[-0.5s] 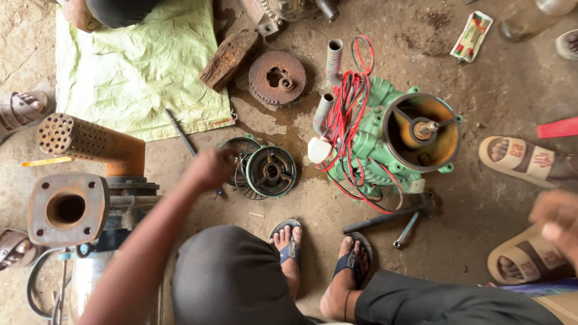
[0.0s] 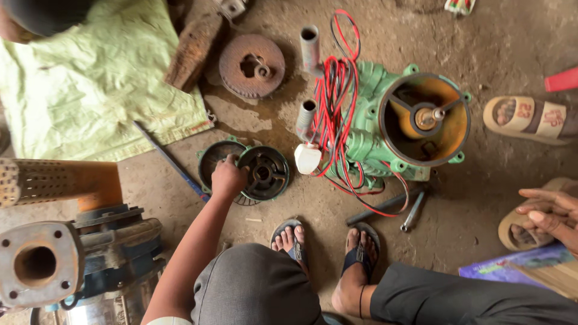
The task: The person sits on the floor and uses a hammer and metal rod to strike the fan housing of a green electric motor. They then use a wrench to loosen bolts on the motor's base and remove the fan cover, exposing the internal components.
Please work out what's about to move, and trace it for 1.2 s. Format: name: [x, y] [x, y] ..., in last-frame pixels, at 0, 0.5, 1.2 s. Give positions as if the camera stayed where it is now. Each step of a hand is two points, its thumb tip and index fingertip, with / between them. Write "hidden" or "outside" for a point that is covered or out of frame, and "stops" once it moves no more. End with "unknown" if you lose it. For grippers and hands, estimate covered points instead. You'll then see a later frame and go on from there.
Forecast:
round black motor end cover with green rim and central hub: [264, 172] [302, 187] [305, 200]
left hand: [248, 170]/[234, 158] [309, 204]/[304, 182] [273, 206]/[270, 204]
right hand: [535, 213]/[526, 194] [532, 213]/[520, 196] [527, 224]/[516, 206]

